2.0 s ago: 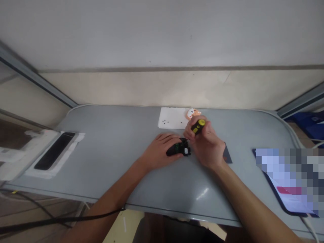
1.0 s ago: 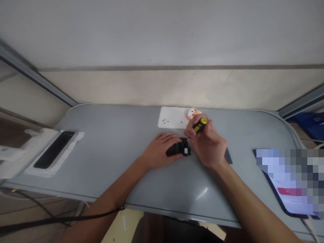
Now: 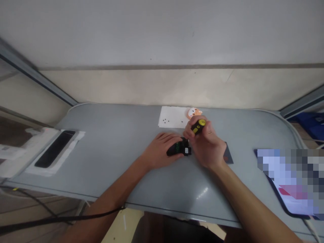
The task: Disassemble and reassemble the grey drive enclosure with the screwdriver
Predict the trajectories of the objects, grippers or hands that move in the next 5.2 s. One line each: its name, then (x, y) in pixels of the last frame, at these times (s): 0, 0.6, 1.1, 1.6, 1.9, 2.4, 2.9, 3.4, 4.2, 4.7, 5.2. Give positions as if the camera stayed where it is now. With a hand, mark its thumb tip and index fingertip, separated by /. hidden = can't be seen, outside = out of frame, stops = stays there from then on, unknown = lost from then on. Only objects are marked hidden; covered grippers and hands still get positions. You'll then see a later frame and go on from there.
black and yellow screwdriver: (197, 128) (199, 127) (199, 127) (198, 127) (199, 127) (198, 128) (198, 129) (197, 129) (204, 125) (224, 117) (218, 116)
left hand: (183, 155)/(185, 142) (184, 155)/(185, 141) (184, 155)/(185, 141) (184, 156)/(185, 141) (184, 156)/(184, 142) (184, 156)/(184, 142) (184, 156)/(184, 142) (184, 155)/(185, 142) (179, 146)/(180, 143) (181, 132)/(179, 134) (182, 116)/(179, 118)
right hand: (207, 120)/(194, 125) (210, 118)/(196, 124) (211, 117)/(197, 123) (212, 119)/(196, 123) (211, 118)/(198, 124) (211, 120)/(197, 126) (210, 121)/(196, 126) (210, 121)/(196, 126) (222, 113)/(209, 120) (243, 109)/(224, 112) (219, 119)/(208, 116)

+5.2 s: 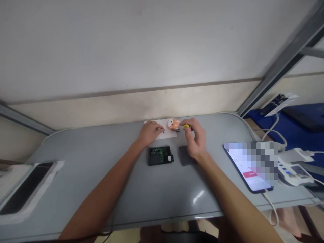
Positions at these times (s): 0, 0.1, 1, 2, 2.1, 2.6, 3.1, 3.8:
black and yellow screwdriver: (185, 126) (185, 126) (182, 138) (189, 139) (188, 139) (186, 136) (184, 138) (184, 138)
green circuit board: (164, 154) (164, 154) (165, 151) (172, 177) stops
dark grey enclosure base: (159, 157) (159, 157) (161, 154) (157, 156) (156, 154) (153, 153) stops
grey enclosure lid: (188, 156) (188, 156) (182, 150) (180, 150) (179, 150) (177, 147) stops
left hand: (164, 128)/(162, 130) (162, 127)/(162, 130) (168, 157)/(169, 143) (153, 154)/(157, 154) (152, 155)/(154, 154) (153, 155)/(151, 143) (147, 152)/(143, 139) (145, 154)/(145, 147)
right hand: (186, 129)/(179, 127) (185, 127)/(178, 127) (178, 143)/(177, 142) (183, 145)/(181, 141) (183, 146)/(181, 142) (180, 137)/(179, 136) (177, 141)/(177, 141) (177, 139)/(178, 140)

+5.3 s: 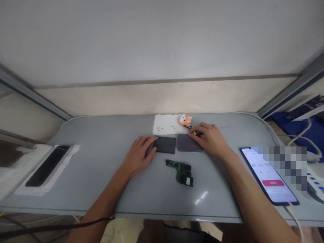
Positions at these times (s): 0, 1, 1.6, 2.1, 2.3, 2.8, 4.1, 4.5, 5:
black and yellow screwdriver: (199, 134) (196, 135) (199, 167) (196, 175) (185, 148) (177, 151) (202, 129) (193, 125) (191, 126)
green circuit board: (182, 172) (182, 172) (182, 174) (181, 165) (172, 143) (166, 145) (172, 148) stops
dark grey enclosure base: (164, 144) (163, 144) (163, 146) (162, 146) (162, 145) (162, 147) (168, 150) stops
left hand: (154, 147)/(158, 139) (154, 148)/(157, 141) (153, 148)/(158, 141) (148, 145)/(155, 136) (149, 144)/(156, 138) (150, 147)/(157, 138) (175, 153)/(177, 141) (175, 156)/(176, 142) (177, 156)/(177, 143)
right hand: (191, 135)/(192, 135) (190, 138)/(189, 137) (190, 166)/(189, 158) (185, 177)/(185, 168) (177, 152)/(176, 144) (169, 153)/(168, 147) (221, 113)/(204, 125) (197, 118)/(192, 125) (202, 117)/(193, 125)

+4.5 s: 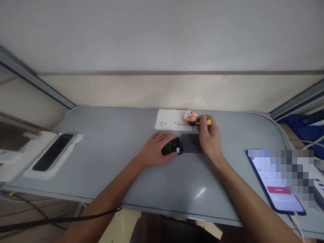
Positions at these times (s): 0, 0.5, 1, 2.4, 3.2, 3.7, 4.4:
black and yellow screwdriver: (197, 123) (195, 123) (200, 125) (193, 130) (193, 133) (191, 133) (188, 135)
left hand: (176, 153)/(178, 139) (177, 153)/(179, 140) (177, 152)/(179, 140) (167, 141)/(169, 142) (173, 147)/(174, 140) (176, 153)/(177, 140) (176, 153)/(175, 147)
right hand: (202, 116)/(196, 122) (208, 114)/(197, 122) (218, 112)/(203, 122) (205, 116)/(194, 126) (193, 129)/(194, 128) (188, 129)/(190, 130) (185, 132)/(186, 132)

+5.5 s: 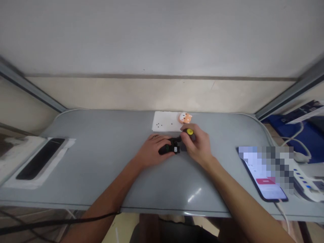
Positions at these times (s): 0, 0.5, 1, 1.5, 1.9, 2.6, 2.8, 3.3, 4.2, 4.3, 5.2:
black and yellow screwdriver: (185, 135) (176, 127) (186, 127) (187, 126) (189, 125) (188, 128) (181, 128) (182, 126) (186, 125) (182, 127) (184, 125)
right hand: (181, 133)/(181, 132) (172, 122)/(174, 126) (184, 113)/(178, 118) (184, 114)/(183, 121) (189, 113)/(189, 123) (186, 114)/(185, 122) (187, 114)/(181, 122) (192, 109)/(183, 118) (194, 110)/(181, 116) (187, 114)/(181, 118) (189, 110)/(183, 120)

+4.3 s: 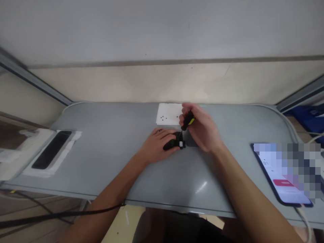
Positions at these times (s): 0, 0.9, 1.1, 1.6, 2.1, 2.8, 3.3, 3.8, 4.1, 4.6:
black and yellow screwdriver: (188, 121) (190, 118) (191, 119) (188, 121) (189, 122) (196, 121) (192, 120) (201, 108) (198, 110) (200, 108)
left hand: (178, 147)/(176, 141) (178, 146)/(177, 140) (178, 146)/(177, 140) (179, 146)/(176, 140) (179, 146)/(177, 141) (179, 147)/(177, 141) (178, 147)/(177, 141) (178, 147)/(178, 141) (166, 133)/(169, 133) (160, 130)/(163, 127)
right hand: (195, 104)/(187, 110) (197, 100)/(189, 112) (199, 99)/(196, 112) (195, 107)/(192, 111) (195, 106)/(192, 114) (199, 102)/(193, 114) (201, 100)/(192, 108) (205, 99)/(202, 109) (200, 103)/(197, 109) (202, 101)/(200, 106)

